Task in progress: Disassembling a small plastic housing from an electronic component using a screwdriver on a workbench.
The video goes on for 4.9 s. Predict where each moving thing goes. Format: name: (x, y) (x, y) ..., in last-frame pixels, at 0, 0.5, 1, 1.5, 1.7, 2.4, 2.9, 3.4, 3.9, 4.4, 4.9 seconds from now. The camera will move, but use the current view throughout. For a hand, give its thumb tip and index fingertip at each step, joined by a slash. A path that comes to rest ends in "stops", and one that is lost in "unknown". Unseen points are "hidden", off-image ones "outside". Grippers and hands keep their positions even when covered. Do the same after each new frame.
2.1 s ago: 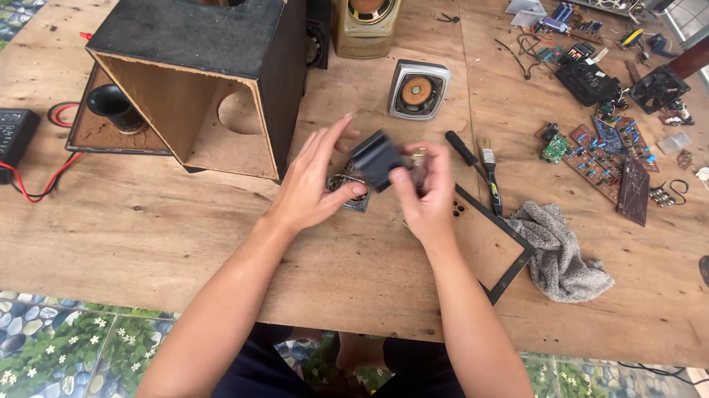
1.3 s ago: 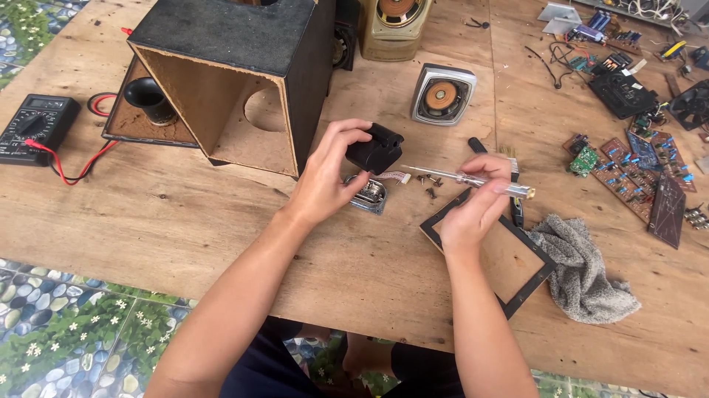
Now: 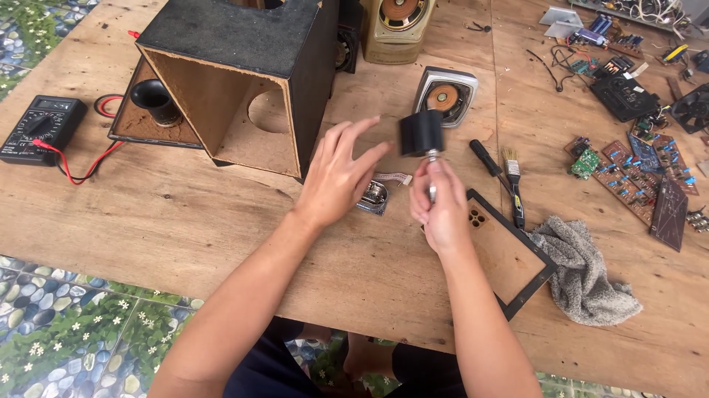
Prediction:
black plastic housing: (421, 133) (467, 139) (441, 149) (381, 162) (369, 151) (357, 145) (363, 153) stops
clear-handled tester screwdriver: (433, 166) (469, 175) (446, 113) (405, 183) (412, 176) (463, 162) (395, 178) (400, 177) stops
left hand: (373, 158)/(385, 148) (376, 163)/(378, 156) (362, 155)/(363, 113) (380, 186)/(401, 151) (372, 170)/(375, 136) (339, 128)/(364, 144) (346, 136)/(367, 153) (346, 136)/(363, 154) stops
right hand: (434, 165)/(417, 174) (470, 178)/(445, 188) (440, 175)/(423, 195) (395, 182)/(387, 184) (413, 178)/(412, 182) (475, 164)/(479, 157) (386, 180)/(388, 166) (395, 179)/(395, 168) (390, 180)/(391, 169) (401, 176)/(399, 164) (399, 180)/(397, 169)

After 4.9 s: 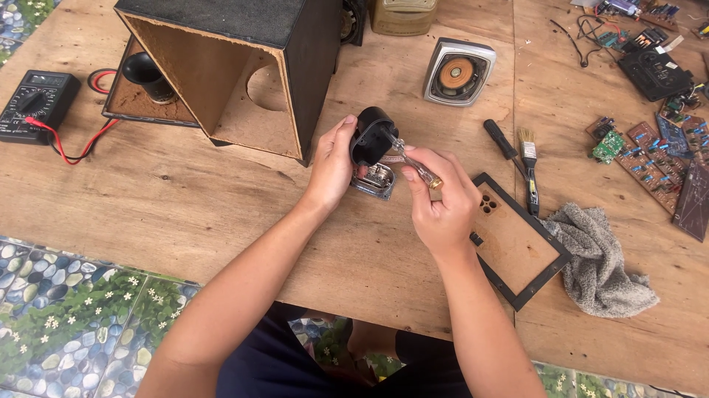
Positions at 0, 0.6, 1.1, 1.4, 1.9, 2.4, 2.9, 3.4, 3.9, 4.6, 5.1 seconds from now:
black plastic housing: (372, 136) (371, 134) (377, 142) (378, 144) (379, 146) (377, 146) (379, 148) (379, 146) (380, 150) stops
clear-handled tester screwdriver: (411, 160) (406, 161) (417, 157) (423, 158) (421, 162) (424, 159) (430, 160) (426, 158) (432, 161) (428, 162) (429, 166)
left hand: (353, 115)/(369, 138) (351, 114)/(367, 138) (359, 119)/(369, 144) (364, 120)/(373, 145) (377, 114)/(381, 145) (376, 109)/(381, 143) (382, 113)/(385, 148) (375, 110)/(379, 145) (375, 122)/(375, 153) (380, 117)/(381, 153) (384, 118)/(385, 155)
right hand: (408, 164)/(407, 152) (402, 166)/(403, 153) (421, 159)/(423, 147) (424, 160)/(428, 153) (422, 161)/(423, 151) (425, 160)/(426, 153) (437, 158)/(438, 151) (430, 157)/(432, 151) (437, 160)/(437, 153) (432, 160)/(433, 154) (432, 163)/(431, 154)

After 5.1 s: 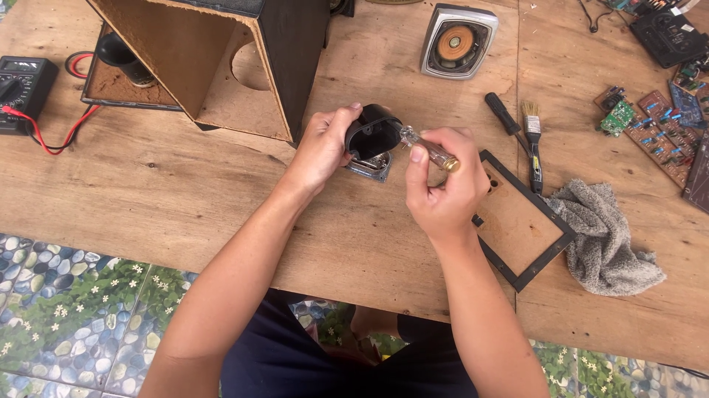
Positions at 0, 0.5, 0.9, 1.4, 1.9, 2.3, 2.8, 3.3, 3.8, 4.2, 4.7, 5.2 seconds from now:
black plastic housing: (372, 132) (370, 130) (370, 131) (371, 130) (367, 122) stops
left hand: (374, 95)/(376, 136) (370, 93)/(372, 135) (372, 92)/(373, 137) (374, 94)/(374, 138) (360, 87)/(372, 130) (358, 79)/(374, 117) (355, 80)/(370, 123) (358, 82)/(371, 124) (354, 90)/(364, 132) (359, 90)/(366, 133) (360, 88)/(368, 129) (360, 81)/(369, 126)

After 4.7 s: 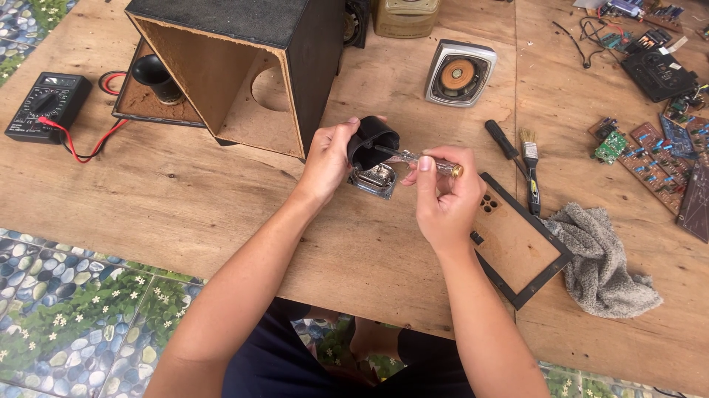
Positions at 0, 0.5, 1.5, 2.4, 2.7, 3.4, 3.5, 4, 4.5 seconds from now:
right hand: (429, 158)/(426, 156) (425, 159)/(425, 156) (445, 153)/(436, 153) (435, 161)/(430, 157) (427, 161)/(425, 160) (430, 160)/(428, 157) (435, 156)/(427, 154) (432, 160)/(428, 157) (431, 162)/(429, 158)

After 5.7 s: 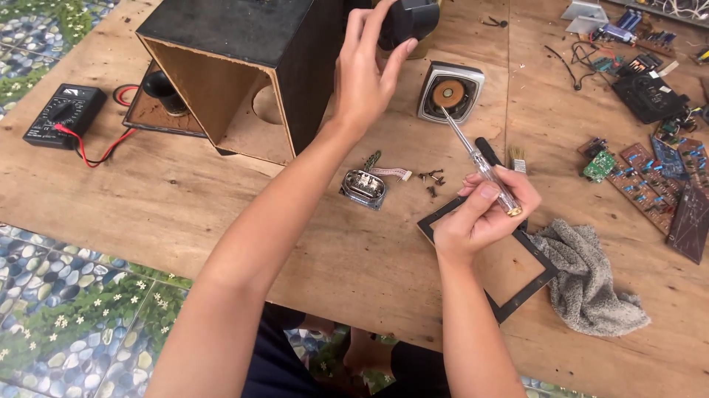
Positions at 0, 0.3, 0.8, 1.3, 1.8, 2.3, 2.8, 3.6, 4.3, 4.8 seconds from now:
black plastic housing: (408, 20) (393, 114) (350, 163) (362, 165) (362, 166) (371, 173) (364, 175) (369, 192) stops
clear-handled tester screwdriver: (483, 167) (493, 164) (457, 191) (378, 193) (373, 191) (382, 192) (369, 202) (392, 186) (385, 201) (393, 197)
left hand: (410, 40)/(395, 1) (373, 106)/(392, 116) (342, 141)/(373, 134) (342, 148)/(358, 151) (340, 144)/(356, 145) (353, 148)/(359, 155) (356, 149)/(366, 171) (369, 169)/(369, 183) (366, 170)/(365, 187) (368, 172)/(373, 182)
right hand: (492, 186)/(501, 176) (508, 184)/(515, 171) (489, 209)/(478, 188) (373, 194)/(379, 184) (369, 193)/(372, 186) (376, 192)/(381, 183) (358, 202)/(364, 191) (389, 185)/(387, 182) (372, 201)/(378, 191) (387, 198)/(387, 189)

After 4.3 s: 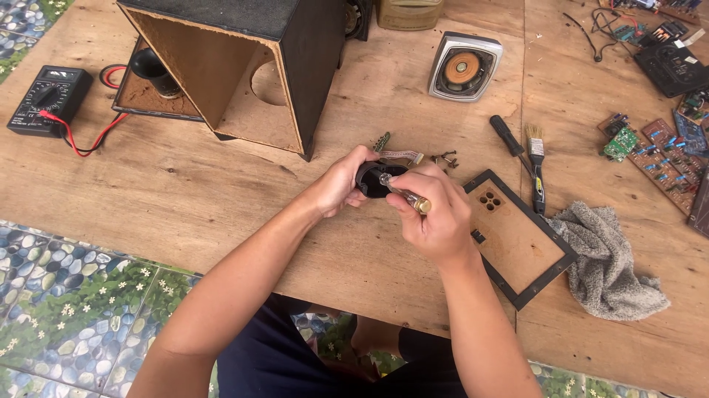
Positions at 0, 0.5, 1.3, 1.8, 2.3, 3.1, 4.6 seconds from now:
black plastic housing: (380, 179) (381, 182) (383, 172) (377, 164) (371, 162) (367, 162) (362, 177)
clear-handled tester screwdriver: (402, 191) (412, 188) (414, 186) (420, 179) (413, 172) (398, 194) (523, 179)
left hand: (377, 156)/(375, 174) (378, 158)/(383, 168) (375, 146)/(383, 159) (367, 133)/(374, 156) (362, 130)/(367, 160) (354, 132)/(381, 129) (366, 173)/(375, 153)
right hand: (388, 192)/(394, 180) (406, 190)/(404, 178) (409, 187)/(406, 178) (413, 177)/(412, 173) (421, 169)/(413, 168) (393, 195)/(395, 183) (576, 194)/(550, 175)

